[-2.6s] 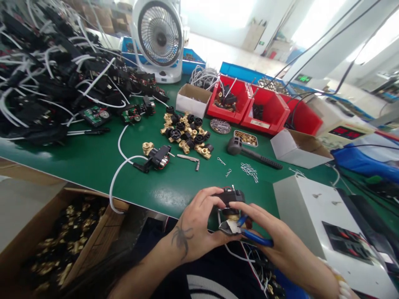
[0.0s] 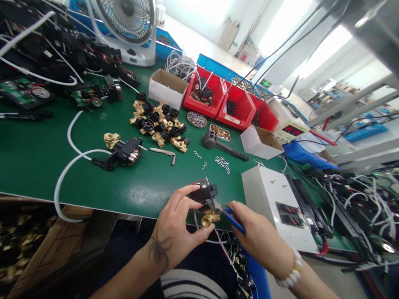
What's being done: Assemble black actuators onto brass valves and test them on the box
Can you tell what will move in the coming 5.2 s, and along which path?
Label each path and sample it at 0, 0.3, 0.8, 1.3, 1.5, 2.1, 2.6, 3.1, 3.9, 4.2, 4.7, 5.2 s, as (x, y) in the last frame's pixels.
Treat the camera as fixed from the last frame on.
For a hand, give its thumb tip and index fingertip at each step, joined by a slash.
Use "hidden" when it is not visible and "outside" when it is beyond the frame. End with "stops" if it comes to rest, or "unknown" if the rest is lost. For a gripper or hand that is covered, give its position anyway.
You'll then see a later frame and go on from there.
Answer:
black actuator with brass valve and white cable: (206, 202) (206, 202) (206, 203) (205, 202) (206, 202) (214, 201) (229, 215) (248, 228) (249, 228) (249, 230) (254, 236) (252, 234)
blue-handled cutting pliers: (229, 216) (230, 213) (255, 215) (229, 214) (267, 214) (223, 204) stops
left hand: (206, 219)/(201, 208) (206, 220)/(201, 210) (207, 220)/(202, 210) (206, 220)/(200, 210) (206, 220)/(199, 210) (211, 221)/(212, 203) (234, 199)/(223, 192) (251, 211)/(238, 198) (258, 225)/(236, 200) (274, 250)/(234, 203) (284, 267)/(241, 208) (277, 253)/(238, 206)
right hand: (248, 214)/(239, 213) (249, 211)/(240, 210) (248, 210)/(240, 208) (249, 214)/(239, 211) (250, 207)/(242, 205) (227, 206)/(225, 183) (258, 202)/(247, 186) (279, 176)/(272, 182) (274, 178)/(268, 179) stops

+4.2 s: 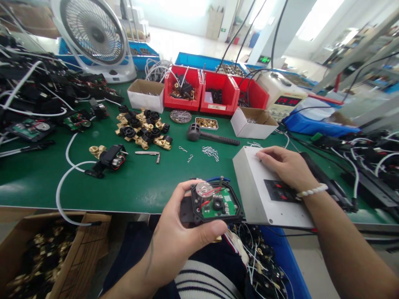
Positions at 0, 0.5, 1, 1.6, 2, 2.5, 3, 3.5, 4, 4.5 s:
black actuator with brass valve and white cable: (212, 205) (215, 210) (214, 208) (212, 203) (209, 198) (182, 211) (175, 216) (203, 203) (195, 192) (194, 198)
left hand: (228, 218)/(204, 184) (237, 232)/(208, 187) (228, 219)/(208, 186) (201, 189)/(210, 183) (192, 186)/(208, 183) (193, 196)/(207, 196) (183, 199)/(205, 199) (185, 181)/(211, 185) (185, 181)/(198, 180) (179, 183)/(193, 181)
right hand: (258, 155)/(257, 157) (258, 155)/(257, 157) (258, 155)/(258, 157) (258, 155)/(257, 157) (258, 156)/(258, 157) (256, 156)/(256, 155) (259, 152)/(259, 155) (260, 151)/(260, 156) (273, 194)/(265, 185) (225, 241)/(216, 233)

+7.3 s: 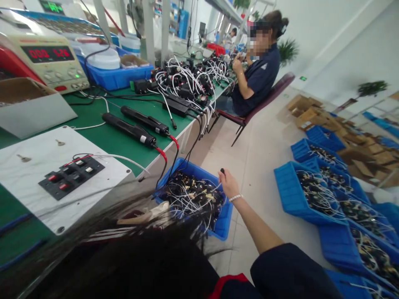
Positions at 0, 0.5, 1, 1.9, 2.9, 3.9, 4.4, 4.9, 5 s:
right hand: (215, 172)/(216, 178) (208, 196)/(210, 195) (152, 225)/(147, 222) unknown

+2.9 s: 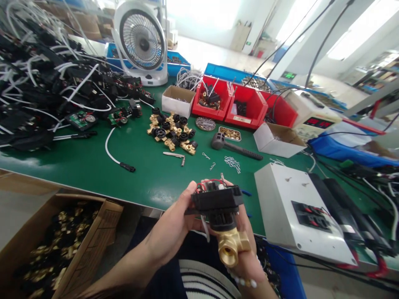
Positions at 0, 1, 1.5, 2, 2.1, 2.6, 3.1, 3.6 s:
black actuator with brass valve and white cable: (221, 214) (250, 230) (226, 204) (188, 188) (191, 193) (190, 194) (193, 201) (190, 202)
small metal retaining clip: (213, 166) (213, 166) (213, 166) (213, 166) (212, 166) (210, 165) (206, 201) (204, 207)
left hand: (195, 181)/(220, 193) (243, 262)/(232, 200) (226, 231)/(211, 177) (191, 202)/(180, 175) (195, 207)/(185, 179) (198, 213)/(188, 179) (207, 222)/(197, 182) (207, 225)/(197, 183)
right hand: (252, 273)/(220, 181) (303, 218)/(248, 191) (259, 194)/(232, 178) (217, 166)/(217, 165) (213, 164)/(213, 162) (213, 169)/(208, 167) (209, 195)/(206, 197) (212, 200)/(203, 204)

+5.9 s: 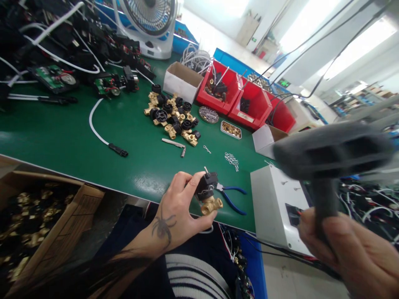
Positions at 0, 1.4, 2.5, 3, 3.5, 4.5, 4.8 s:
black actuator with brass valve and white cable: (208, 192) (209, 202) (212, 194) (210, 192) (213, 194) stops
black rubber mallet: (329, 170) (210, 176) hidden (242, 204) (301, 203) (271, 202) (258, 204)
left hand: (209, 208)/(207, 174) (210, 210)/(204, 192) (211, 209)/(206, 196) (212, 208)/(205, 197) (212, 209)/(205, 198) stops
right hand: (303, 213)/(294, 234) (214, 211)/(211, 196) unknown

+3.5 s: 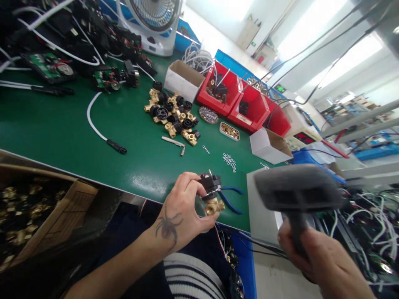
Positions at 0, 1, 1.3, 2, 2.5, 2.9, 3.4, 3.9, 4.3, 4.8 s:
black actuator with brass valve and white cable: (211, 193) (211, 194) (211, 195) (211, 193) (210, 205) (211, 195) (211, 196) (211, 195) (211, 195) (209, 192)
black rubber mallet: (297, 203) (269, 201) (256, 203) (253, 198) (222, 187) (297, 192) (260, 207) (262, 207) (299, 209) (236, 210)
right hand: (288, 221)/(285, 254) (273, 222)/(280, 253) (268, 224)/(278, 253) (248, 224)/(247, 232) (215, 214)/(212, 202) (272, 214)/(251, 216) (271, 231)/(272, 258) (266, 228)/(269, 253) (274, 226)/(273, 253) (254, 228)/(261, 252)

